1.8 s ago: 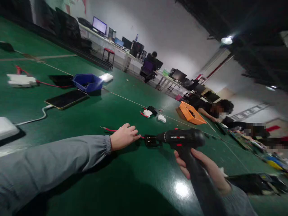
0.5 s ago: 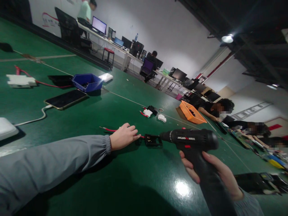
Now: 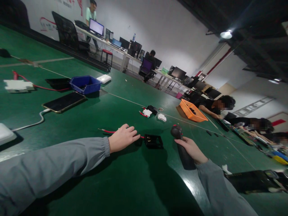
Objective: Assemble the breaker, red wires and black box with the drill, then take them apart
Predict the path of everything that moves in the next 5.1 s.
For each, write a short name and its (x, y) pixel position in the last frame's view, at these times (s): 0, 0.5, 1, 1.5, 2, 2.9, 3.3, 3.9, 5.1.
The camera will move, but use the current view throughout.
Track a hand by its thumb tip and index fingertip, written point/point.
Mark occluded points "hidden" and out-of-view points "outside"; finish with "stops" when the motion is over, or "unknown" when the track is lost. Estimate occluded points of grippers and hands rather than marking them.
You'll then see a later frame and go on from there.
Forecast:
black cordless drill: (181, 143) (174, 133) stops
left hand: (134, 138)/(140, 135) (135, 138)/(140, 135) (136, 137)/(141, 135) (136, 138)/(142, 135) (142, 169)/(139, 167) (142, 177)/(134, 174) stops
right hand: (175, 139)/(176, 142) (171, 134)/(175, 135) (159, 147)/(161, 133) (159, 147)/(160, 135) (159, 162)/(159, 164) (148, 173)/(157, 172) stops

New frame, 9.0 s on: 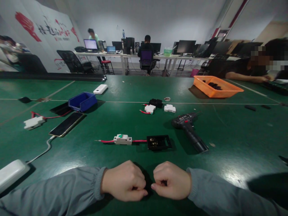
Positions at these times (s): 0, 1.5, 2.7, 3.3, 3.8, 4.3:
left hand: (146, 195)/(135, 193) (145, 195)/(134, 194) (148, 196)/(138, 195) (148, 153)/(152, 141) (147, 149)/(150, 139) (149, 152)/(150, 140)
right hand: (153, 188)/(165, 188) (153, 188)/(165, 188) (145, 200)/(152, 198) (148, 204)/(154, 200) stops

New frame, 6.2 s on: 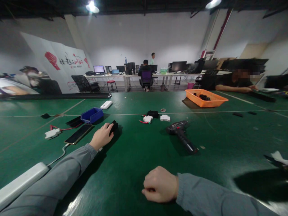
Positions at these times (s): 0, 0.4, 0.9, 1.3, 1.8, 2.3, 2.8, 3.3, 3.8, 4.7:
left hand: (113, 131)/(114, 124) (111, 134)/(112, 124) (109, 134)/(112, 124) (110, 134)/(112, 124) (110, 134)/(112, 124) (111, 134)/(113, 125) (111, 134)/(113, 124) (112, 134)/(113, 124) (110, 134)/(112, 124) (110, 135)/(104, 134)
right hand: (145, 193)/(153, 194) (143, 163)/(150, 164) (144, 127)/(143, 123) (143, 128)/(142, 121) (143, 128)/(142, 122) (143, 128)/(142, 122) (143, 128)/(142, 122) (143, 128)/(142, 123) (144, 128)/(142, 124) (144, 128)/(142, 125)

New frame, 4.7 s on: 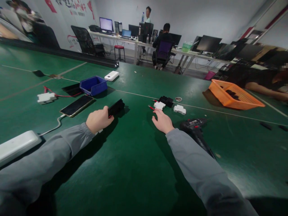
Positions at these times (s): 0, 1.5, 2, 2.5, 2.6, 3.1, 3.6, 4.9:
black box wired to white breaker: (114, 110) (113, 108) (117, 107) (119, 107) (120, 108) (118, 104) (115, 105) (118, 106)
short red wire: (152, 109) (153, 108) (156, 109) (155, 108) (155, 108) (155, 108) (153, 115) (147, 138)
left hand: (113, 116)/(107, 113) (113, 115)/(105, 118) (117, 115)/(112, 119) (118, 115)/(110, 118) (120, 115)/(113, 114) (117, 110)/(118, 102) (116, 109)/(112, 102) (113, 114)/(117, 101)
right hand: (154, 117)/(152, 112) (154, 117)/(153, 112) (155, 117)/(154, 113) (155, 117)/(154, 112) (155, 117)/(154, 112) (155, 117)/(154, 112) (155, 116)/(155, 112) (116, 145)/(116, 139)

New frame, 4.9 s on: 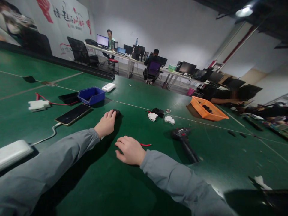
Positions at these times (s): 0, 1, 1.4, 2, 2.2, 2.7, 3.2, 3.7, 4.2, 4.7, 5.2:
black box wired to white breaker: (117, 116) (118, 115) (118, 115) (118, 116) (118, 116) (118, 117) (115, 119) (111, 117) (110, 117) (112, 116) (113, 116)
left hand: (111, 123)/(116, 111) (111, 123)/(119, 112) (111, 123)/(119, 111) (111, 123)/(119, 111) (111, 123)/(119, 111) (113, 125)/(121, 113) (113, 126)/(108, 125) stops
right hand: (117, 152)/(116, 147) (80, 160)/(89, 140) (82, 159)/(90, 141) (82, 159)/(89, 140) (82, 159)/(90, 140) (120, 158)/(115, 147) (153, 142)/(150, 134) (158, 132)/(156, 129) (155, 122)/(154, 118) (152, 123)/(154, 117) (152, 124)/(153, 118)

